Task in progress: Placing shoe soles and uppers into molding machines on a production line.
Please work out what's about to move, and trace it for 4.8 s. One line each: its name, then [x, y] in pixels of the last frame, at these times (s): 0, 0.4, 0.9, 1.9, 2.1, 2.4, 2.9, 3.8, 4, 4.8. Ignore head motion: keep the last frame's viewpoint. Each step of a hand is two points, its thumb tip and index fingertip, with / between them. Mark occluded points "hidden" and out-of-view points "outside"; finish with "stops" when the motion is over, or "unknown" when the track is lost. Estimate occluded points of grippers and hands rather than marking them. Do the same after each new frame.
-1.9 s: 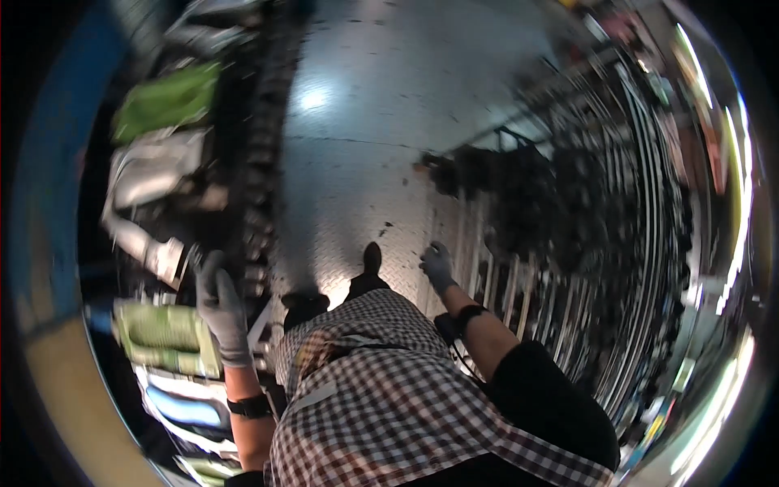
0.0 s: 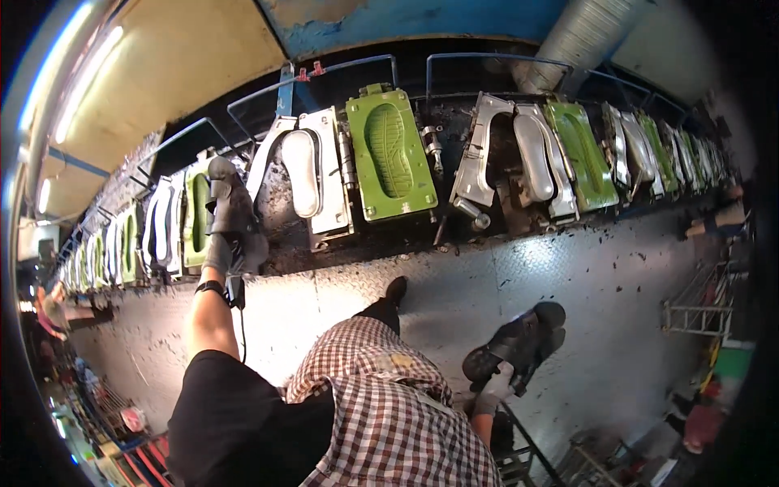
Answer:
black sandal upper with blue insole: [226, 201] [289, 233] [315, 199] [622, 144] [622, 144] [609, 153] [572, 134] [537, 108] [561, 108] [528, 179]
black sandal upper with blue insole: [243, 231] [277, 237] [297, 210] [652, 144] [662, 146] stops
black sandal upper with blue insole: [505, 347] [557, 262] [575, 159] [660, 156] [661, 163] stops
black sandal upper with blue insole: [536, 341] [584, 239] [593, 148] [677, 155] stops
silver metal shoe last: [532, 156] [532, 156] [532, 156] [532, 156] [532, 156] [532, 156] [529, 161] [519, 195] [526, 195] hidden
left hand: [223, 220]/[232, 214] [288, 240]/[281, 226] [338, 234]/[323, 214] [666, 170]/[658, 168] [661, 179]/[661, 170] [591, 182]/[580, 145] [536, 168]/[507, 149] [530, 196]/[511, 185] [536, 196]/[520, 187] [520, 205]/[512, 198]
right hand: [507, 365]/[511, 364] [573, 292]/[575, 283] [593, 181]/[606, 172] [677, 178]/[677, 173] [675, 188]/[675, 183] [649, 191]/[648, 179] [589, 172]/[586, 164] [541, 127]/[538, 121] [558, 136]/[557, 127] [535, 195]/[533, 182]

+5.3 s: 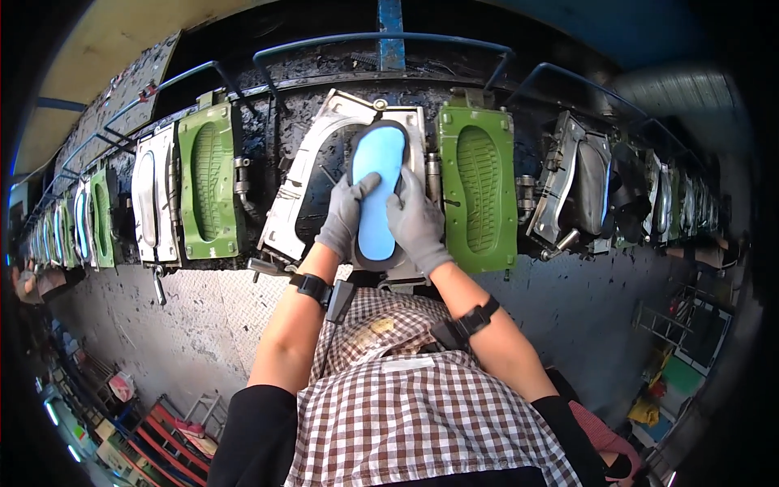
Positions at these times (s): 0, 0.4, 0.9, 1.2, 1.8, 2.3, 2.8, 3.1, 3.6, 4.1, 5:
black sandal upper with blue insole: [623, 195] [623, 195] [623, 195] [623, 186] [612, 196] [620, 198] [632, 166] [596, 174] [572, 219] [589, 189] [599, 201]
black sandal upper with blue insole: [623, 198] [623, 198] [623, 198] [623, 198] [623, 198] [623, 198] [623, 198] [623, 198] [623, 198] [623, 198] [656, 205]
black sandal upper with blue insole: [642, 198] [642, 198] [642, 198] [642, 198] [663, 200] [668, 201] [668, 201] [668, 201] [668, 201] [668, 201] [671, 189]
silver metal shoe last: [592, 186] [592, 186] [592, 186] [592, 186] [592, 186] [581, 190] [571, 193] [580, 225] hidden hidden hidden
hinged silver mold frame: [301, 177] [315, 170] [314, 177] [314, 177] [314, 177] [314, 177] [314, 177] [314, 177] [314, 177] [314, 177] hidden
left hand: [380, 177]/[376, 168] [370, 175]/[363, 166] [556, 200]/[562, 180] [613, 209]/[602, 176] [598, 214]/[593, 193] [604, 221]/[592, 197] [565, 172]/[558, 172] [562, 203]/[562, 202] [573, 193]/[555, 184] [594, 162]/[562, 142] [652, 203]/[655, 179]
right hand: [395, 200]/[407, 170] [438, 201]/[438, 177] [618, 221]/[628, 222] [643, 227]/[642, 222] [666, 229]/[666, 221] [627, 233]/[633, 216] [630, 194]/[630, 182] [589, 217]/[585, 205] [578, 223]/[577, 205] [595, 188]/[598, 166] [676, 207]/[677, 201]

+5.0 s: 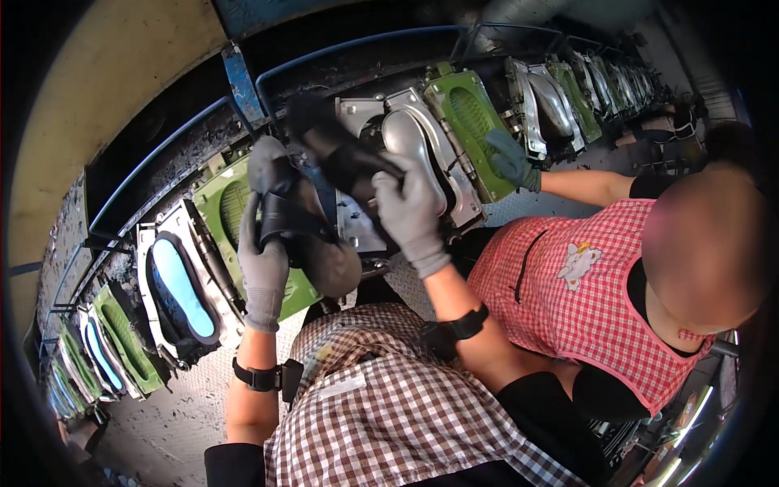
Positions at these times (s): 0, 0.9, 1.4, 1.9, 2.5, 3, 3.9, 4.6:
black sandal upper with blue insole: [298, 222] [394, 189] [419, 154] [355, 184] [363, 227] [363, 227] [376, 204] [376, 204]
black sandal upper with blue insole: [347, 156] [472, 167] [467, 178] [467, 178] [467, 178] [467, 178] [467, 178] [571, 129]
silver metal shoe last: [411, 152] [380, 176] [365, 188] [371, 234] hidden hidden hidden hidden
left hand: [274, 234]/[259, 192] [387, 206]/[365, 172] [374, 183]/[352, 169] [389, 247]/[374, 227] [355, 228]/[332, 220] [352, 212]/[346, 201] [483, 204]/[504, 183] [546, 179]/[544, 154]
right hand: [378, 179]/[382, 162] [477, 202]/[499, 181] [446, 182]/[446, 166] [368, 225]/[358, 214] [377, 223]/[380, 199] [372, 225]/[372, 200] [562, 145]/[566, 135] [573, 149]/[580, 144]

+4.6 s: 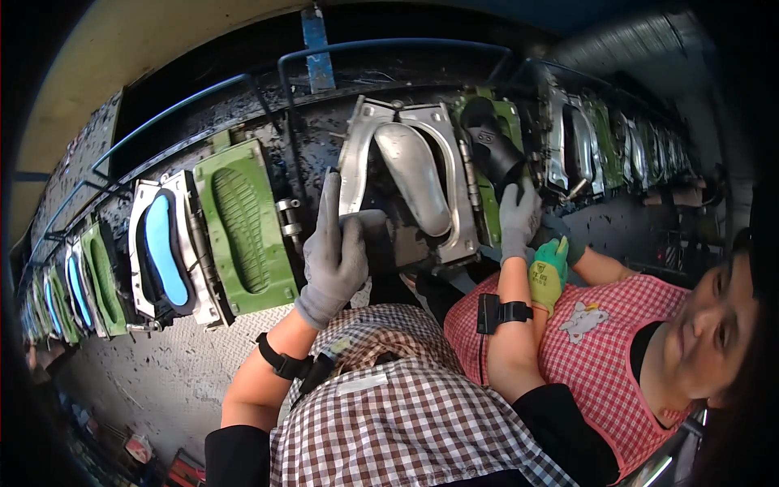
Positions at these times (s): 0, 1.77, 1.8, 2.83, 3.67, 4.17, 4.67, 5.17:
black sandal upper with blue insole: [494, 149] [413, 189] [408, 197] [425, 182] [460, 177] [460, 177] hidden hidden
silver metal shoe last: [413, 178] [419, 239] [416, 244] hidden hidden hidden hidden hidden
hinged silver mold frame: [555, 140] [555, 140] [555, 140] [555, 140] [553, 142] [580, 153] [588, 158] [588, 158]
left hand: [354, 222]/[333, 175] [375, 241]/[392, 230] [373, 241]/[391, 229] [419, 152]/[381, 136] [544, 193]/[532, 163] [573, 209]/[562, 185] [642, 260]/[650, 251] [661, 284]/[668, 296]
right hand: [514, 185]/[531, 177] [403, 241]/[403, 230] [403, 243]/[404, 233] [435, 178]/[432, 151] [599, 242]/[601, 233] [601, 261]/[602, 254] [637, 264]/[632, 256] [678, 281]/[670, 276]

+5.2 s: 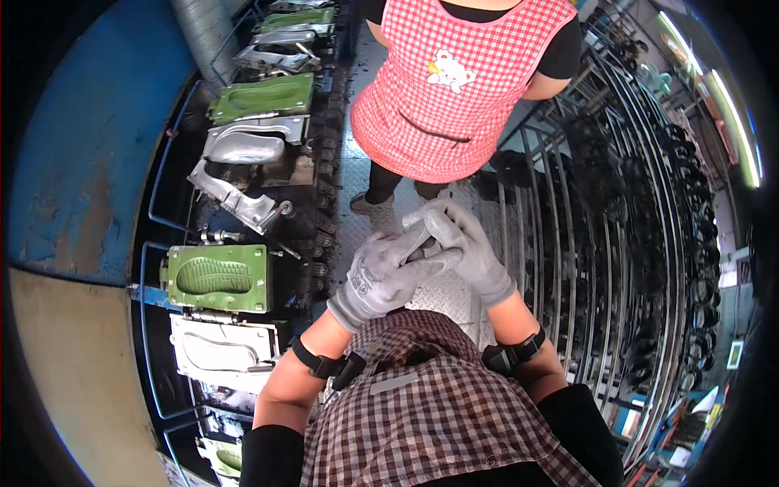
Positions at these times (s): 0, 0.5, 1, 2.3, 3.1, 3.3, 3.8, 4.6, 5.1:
black sandal upper with blue insole: hidden hidden [589, 99] [578, 111] [405, 126] [326, 126] [236, 108] [235, 92] [225, 142]
black sandal upper with blue insole: hidden hidden [597, 117] [580, 138] [434, 141] [365, 133] [267, 95] [265, 67] [265, 67]
pair of black sandal uppers: hidden hidden [604, 156] [592, 221] [566, 187] [501, 169] [343, 85] [304, 47] [304, 47]
silver metal shoe last: [246, 149] [246, 149] [246, 149] [246, 149] [246, 149] [246, 149] [246, 149] [246, 149] [217, 254]
left hand: [417, 272]/[452, 259] [425, 241]/[445, 226] [510, 199]/[519, 179] [574, 134]/[563, 127] [415, 156]/[401, 145] [352, 157]/[343, 169] [268, 115]/[275, 132] [255, 99]/[264, 103] [217, 258]/[217, 264]
right hand: [428, 219]/[411, 223] [428, 229]/[419, 215] [567, 209]/[564, 207] [573, 227]/[585, 240] [567, 216]/[576, 209] [516, 185]/[517, 174] [351, 80]/[356, 74] [284, 111]/[284, 102] [274, 140]/[267, 140]

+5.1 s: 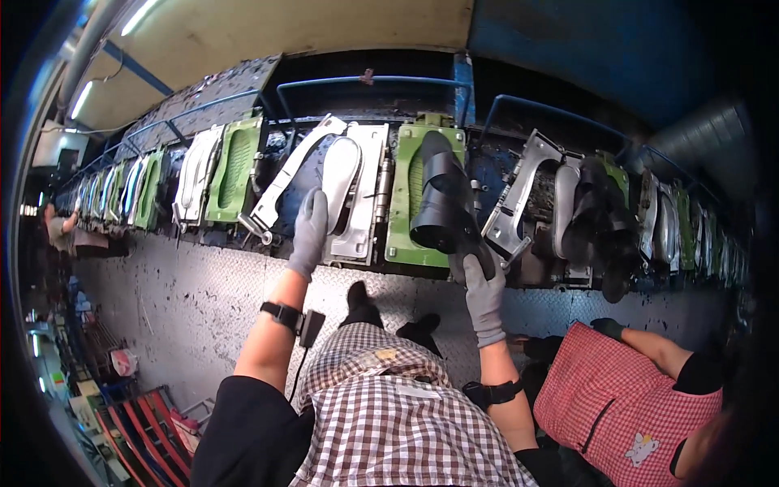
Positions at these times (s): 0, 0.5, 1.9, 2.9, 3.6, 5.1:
black sandal upper with blue insole: [446, 205] [368, 166] [336, 171] hidden hidden [370, 159]
black sandal upper with blue insole: [587, 213] [587, 213] [587, 213] [601, 224] [626, 222] [559, 227]
silver metal shoe last: [337, 183] [353, 192] hidden hidden hidden hidden
left hand: [320, 197]/[322, 190] [353, 169]/[362, 173] [354, 163]/[346, 153] [502, 282]/[512, 267] [542, 206]/[532, 194] [548, 211]/[533, 197]
right hand: [469, 257]/[474, 242] [405, 210]/[415, 198] [367, 188]/[378, 161] [598, 257]/[599, 263] [599, 249]/[605, 240] [557, 232]/[556, 217]

